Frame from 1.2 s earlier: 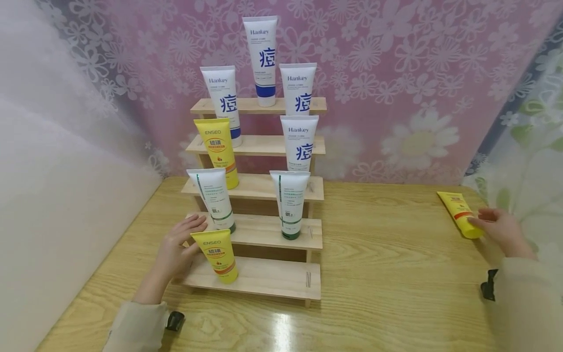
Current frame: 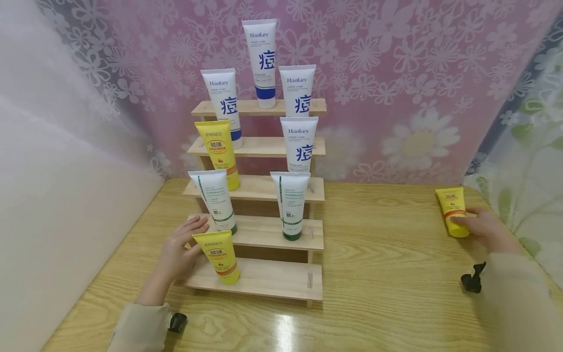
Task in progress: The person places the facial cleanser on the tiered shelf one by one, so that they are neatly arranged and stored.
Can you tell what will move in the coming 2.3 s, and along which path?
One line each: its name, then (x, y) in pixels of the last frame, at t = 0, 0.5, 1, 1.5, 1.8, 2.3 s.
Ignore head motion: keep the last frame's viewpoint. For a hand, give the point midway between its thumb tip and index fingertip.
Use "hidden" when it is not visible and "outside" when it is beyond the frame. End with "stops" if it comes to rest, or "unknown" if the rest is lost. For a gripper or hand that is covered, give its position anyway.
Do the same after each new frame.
yellow facial cleanser tube: (452, 209) (444, 206) (423, 211) (383, 226) (352, 240) (308, 258)

